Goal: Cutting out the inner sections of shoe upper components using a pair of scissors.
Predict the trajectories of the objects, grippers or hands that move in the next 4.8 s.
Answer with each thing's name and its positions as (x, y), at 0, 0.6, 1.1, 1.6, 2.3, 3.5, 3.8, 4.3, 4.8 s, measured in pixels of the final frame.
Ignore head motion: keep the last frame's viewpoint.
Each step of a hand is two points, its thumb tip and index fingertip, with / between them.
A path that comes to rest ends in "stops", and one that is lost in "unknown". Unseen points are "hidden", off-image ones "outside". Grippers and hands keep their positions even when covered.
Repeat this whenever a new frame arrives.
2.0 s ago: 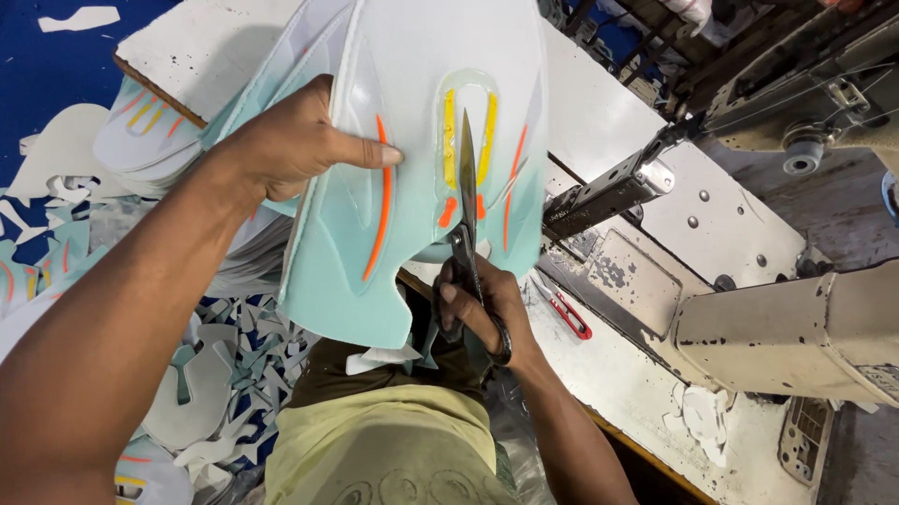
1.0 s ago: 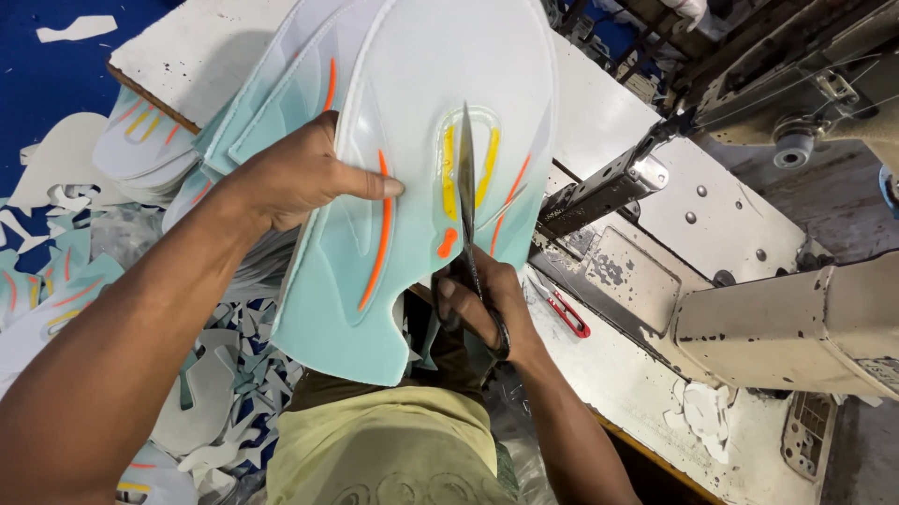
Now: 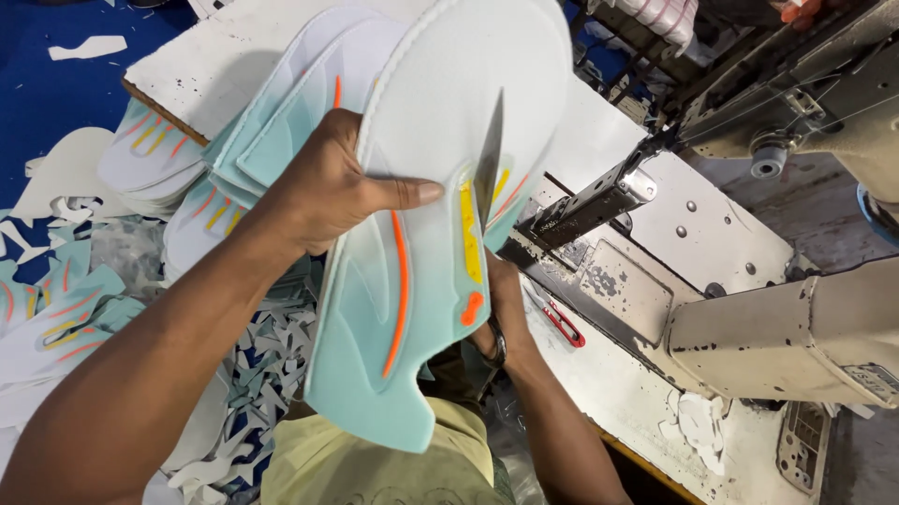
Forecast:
black-handled scissors: (485, 224) (478, 173) (455, 183) (471, 179) (482, 184) (448, 195) (431, 194) (433, 186) (459, 194)
white and mint shoe upper: (442, 210) (441, 207) (443, 213) (457, 219) (457, 227) (456, 185) (421, 174) (410, 162) (420, 170)
left hand: (434, 196)/(441, 157) (418, 185)/(419, 131) (386, 182)/(389, 137) (395, 214)/(387, 170) (379, 217)/(382, 194) (386, 231)/(386, 190) (376, 208)/(377, 164) (378, 185)/(366, 144) (397, 188)/(380, 150)
right hand: (453, 275)/(445, 249) (452, 270)/(450, 248) (444, 259)/(441, 242) (445, 263)/(443, 253) (423, 294)/(418, 280) (422, 312)/(420, 285) (417, 309)/(416, 282) (435, 310)/(434, 287) (441, 309)/(440, 287)

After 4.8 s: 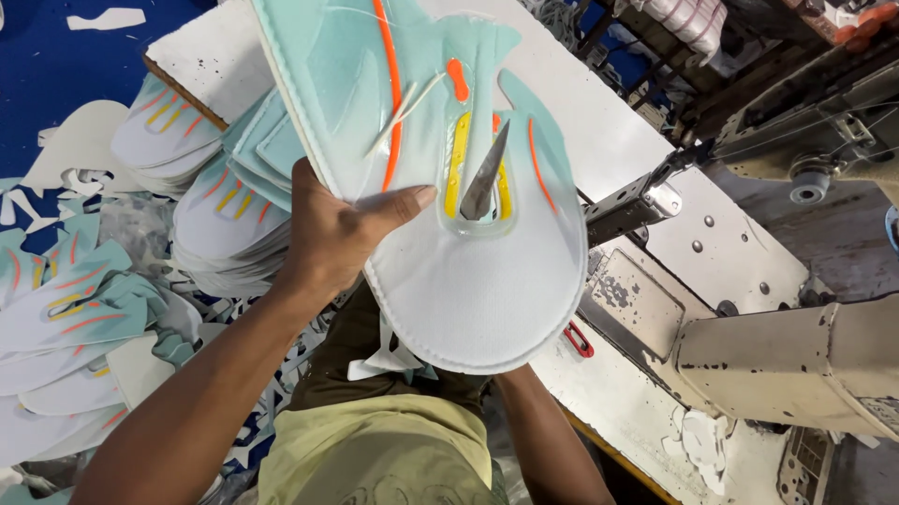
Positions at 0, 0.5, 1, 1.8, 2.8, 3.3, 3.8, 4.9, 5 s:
black-handled scissors: (478, 194) (467, 185) (475, 171) (483, 204) (453, 194) (477, 209) (470, 209) (480, 206) (481, 206)
white and mint shoe upper: (457, 182) (453, 182) (453, 192) (464, 237) (405, 233) (35, 314) (53, 303) stops
white and mint shoe upper: (274, 143) (274, 143) (274, 143) (274, 143) (274, 143) (274, 143) (412, 109) (393, 100) (395, 100)
left hand: (425, 194)/(410, 153) (423, 193)/(407, 152) (427, 211)/(411, 167) (418, 249)/(414, 182) (333, 229)/(318, 120) (49, 211)/(43, 178) (382, 136)/(328, 74) (387, 195)/(382, 157) (389, 198)/(386, 166)
right hand: (451, 309)/(452, 287) (459, 310)/(461, 288) (460, 307)/(462, 286) (471, 313)/(474, 293) (454, 307)/(461, 283) (461, 252)/(463, 255) (459, 246)/(456, 249) (455, 298)/(452, 282) (466, 291)/(457, 283)

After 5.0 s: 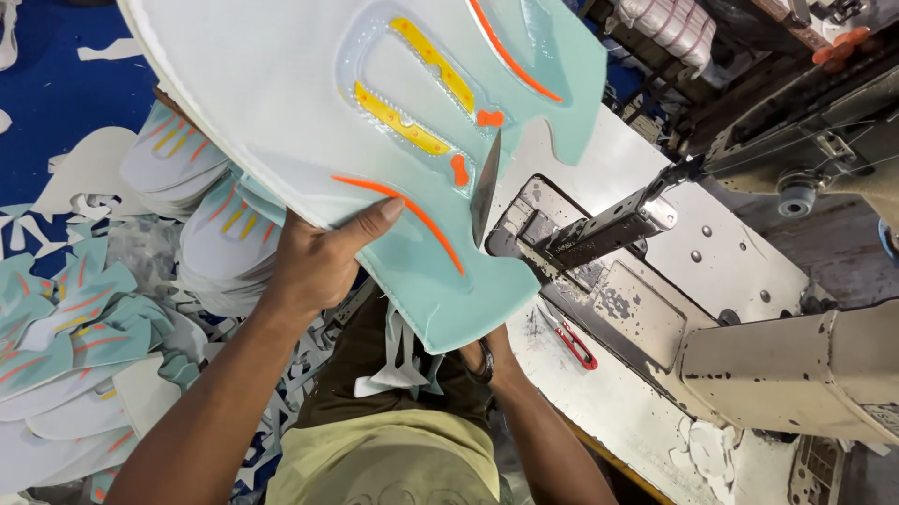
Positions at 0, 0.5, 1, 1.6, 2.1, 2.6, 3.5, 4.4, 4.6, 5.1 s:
black-handled scissors: (482, 217) (491, 211) (494, 213) (487, 256) (486, 266) (472, 269) (480, 274) (485, 267) (482, 262) (483, 228)
white and mint shoe upper: (400, 119) (417, 128) (425, 132) (450, 174) (461, 181) (455, 188) (462, 207) (476, 219) (471, 211) (441, 220)
left hand: (393, 210)/(390, 180) (400, 223)/(403, 202) (406, 227)/(409, 207) (388, 218)/(394, 169) (395, 228)/(404, 164) (396, 202)/(398, 168) (411, 217)/(410, 181) (413, 227)/(416, 190) (412, 224)/(418, 175) (425, 195)/(425, 147)
right hand: (470, 301)/(461, 294) (488, 299)/(475, 297) (491, 299)/(477, 297) (473, 329)/(466, 300) (477, 334)/(460, 301) (454, 332)/(450, 318) (456, 326)/(451, 323) (455, 306)/(452, 292) (461, 301)/(459, 294) (447, 297)/(447, 244)

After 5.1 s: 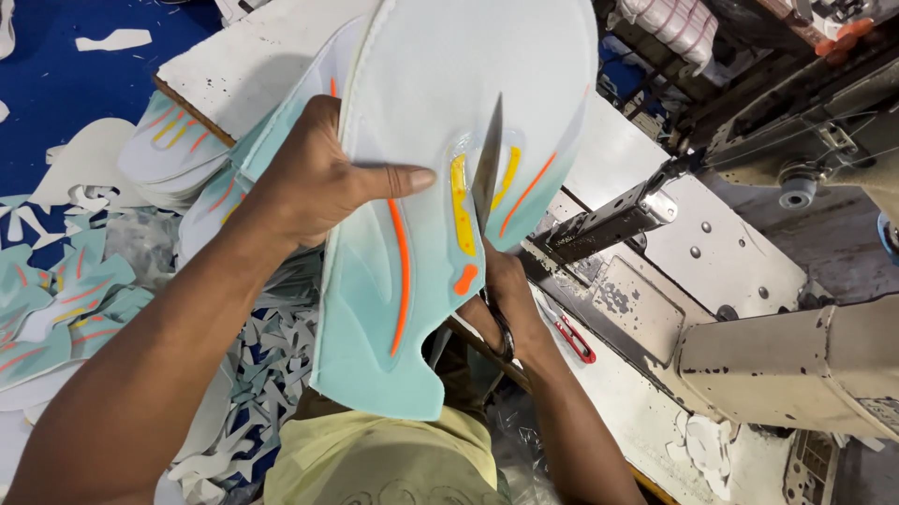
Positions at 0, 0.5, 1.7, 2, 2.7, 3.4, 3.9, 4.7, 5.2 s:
black-handled scissors: (483, 217) (474, 200) (475, 167) (468, 164) (453, 198) (453, 185) (463, 187) (454, 174) (458, 179)
white and mint shoe upper: (447, 196) (444, 194) (479, 217) (477, 209) (473, 201) (447, 156) (438, 164) (431, 171) (433, 196)
left hand: (426, 182)/(427, 134) (422, 183)/(421, 134) (414, 217)/(400, 172) (410, 214)/(399, 178) (394, 232)/(397, 186) (417, 199)/(404, 167) (409, 188)/(394, 154) (409, 202)/(394, 167) (416, 228)/(399, 191)
right hand: (447, 286)/(448, 234) (444, 275)/(449, 229) (431, 281)/(426, 271) (445, 275)/(429, 284) (452, 304)/(450, 285) (454, 305)/(439, 298) (457, 292)/(438, 283) (464, 269)/(439, 251) (480, 253)/(446, 228)

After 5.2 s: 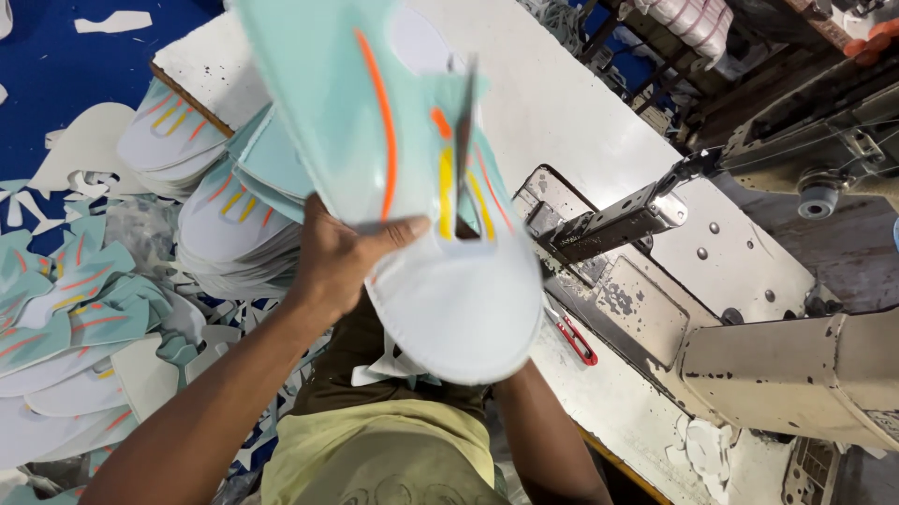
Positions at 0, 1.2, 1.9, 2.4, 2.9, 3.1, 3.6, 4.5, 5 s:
black-handled scissors: (464, 175) (468, 166) (458, 162) (436, 172) (488, 206) (474, 224) (470, 287) (485, 202) (499, 201)
white and mint shoe upper: (438, 196) (410, 200) (421, 179) (433, 187) (79, 331) (70, 353) stops
white and mint shoe upper: (281, 157) (281, 157) (281, 157) (281, 157) (281, 157) (281, 157) (389, 87) (400, 96) (421, 101)
left hand: (420, 227)/(403, 187) (356, 194)/(364, 113) (358, 189)/(371, 114) (338, 216)/(329, 128) (154, 202)/(136, 175) (333, 122)/(288, 98) (353, 77)/(300, 27) (373, 164)/(373, 140) (389, 177)/(385, 148)
right hand: (484, 252)/(451, 225) (470, 288)/(480, 244) (443, 272)/(449, 240) (452, 253)/(440, 259) (475, 234)/(475, 245) (466, 237)/(468, 262) (464, 349)/(468, 334) (458, 311)/(460, 272) (463, 308)/(468, 279)

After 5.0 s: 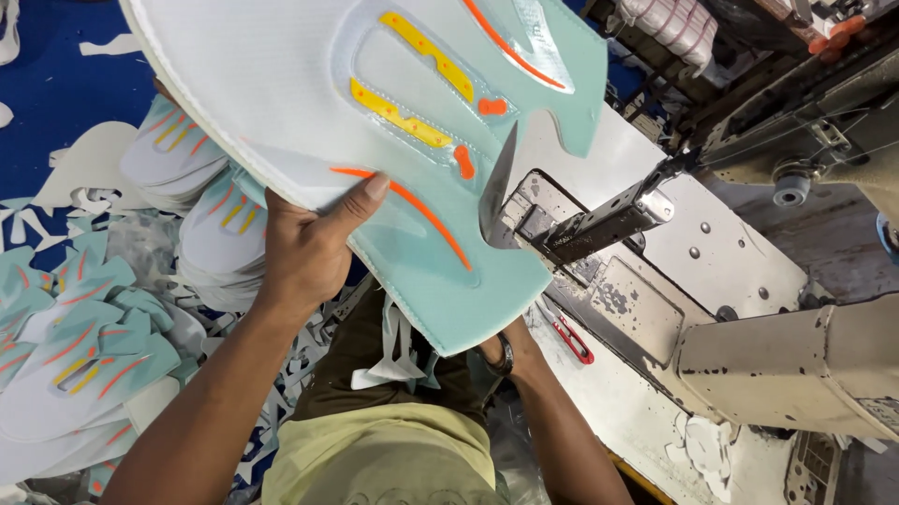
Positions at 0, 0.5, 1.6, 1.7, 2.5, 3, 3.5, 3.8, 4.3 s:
black-handled scissors: (492, 210) (494, 206) (475, 247) (475, 240) (475, 219) (485, 212) (478, 217) (479, 198) (476, 180)
white and mint shoe upper: (400, 115) (405, 122) (449, 147) (451, 146) (455, 146) (458, 155) (448, 181) (444, 197) (456, 202)
left hand: (379, 189)/(374, 162) (385, 202)/(383, 176) (399, 144)/(404, 99) (405, 135)/(410, 93) (409, 133)/(422, 93) (418, 155)/(432, 114) (427, 151)/(436, 106) (432, 165)/(442, 119) (428, 159)/(430, 110)
right hand: (460, 318)/(464, 288) (487, 292)/(469, 286) (459, 305)/(457, 298) (460, 301)/(454, 290) (453, 272)/(448, 271) (461, 257)/(462, 258) (460, 276)/(447, 245) (452, 268)/(454, 227) (468, 271)/(469, 232)

